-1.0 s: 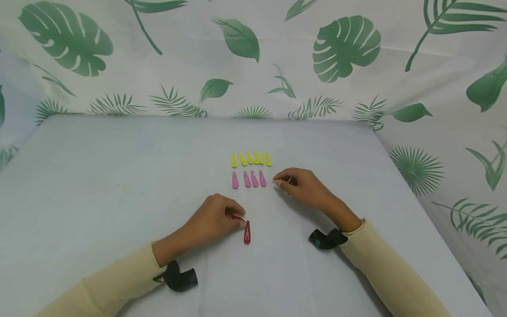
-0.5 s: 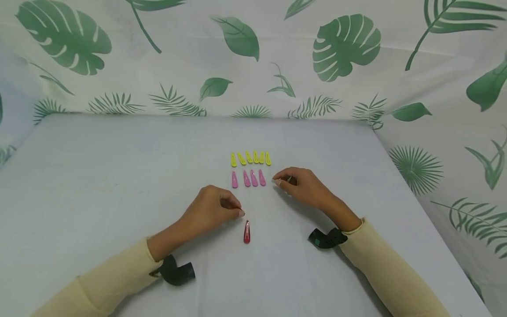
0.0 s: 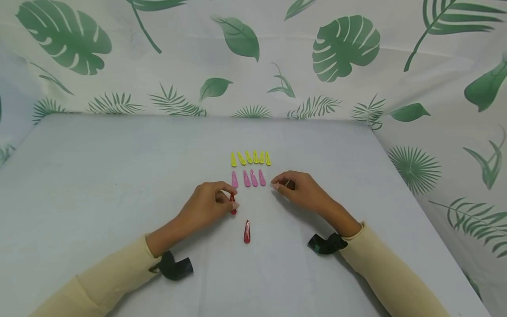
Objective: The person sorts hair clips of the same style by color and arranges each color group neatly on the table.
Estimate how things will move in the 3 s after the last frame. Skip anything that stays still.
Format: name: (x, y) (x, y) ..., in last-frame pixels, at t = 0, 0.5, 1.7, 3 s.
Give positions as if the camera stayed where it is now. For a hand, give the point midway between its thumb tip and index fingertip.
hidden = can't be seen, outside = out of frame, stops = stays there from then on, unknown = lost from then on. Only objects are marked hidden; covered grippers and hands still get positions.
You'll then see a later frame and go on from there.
red hair clip: (247, 232) (247, 232) (253, 221) (252, 202)
right hand: (282, 186) (270, 203) (259, 219) (259, 196)

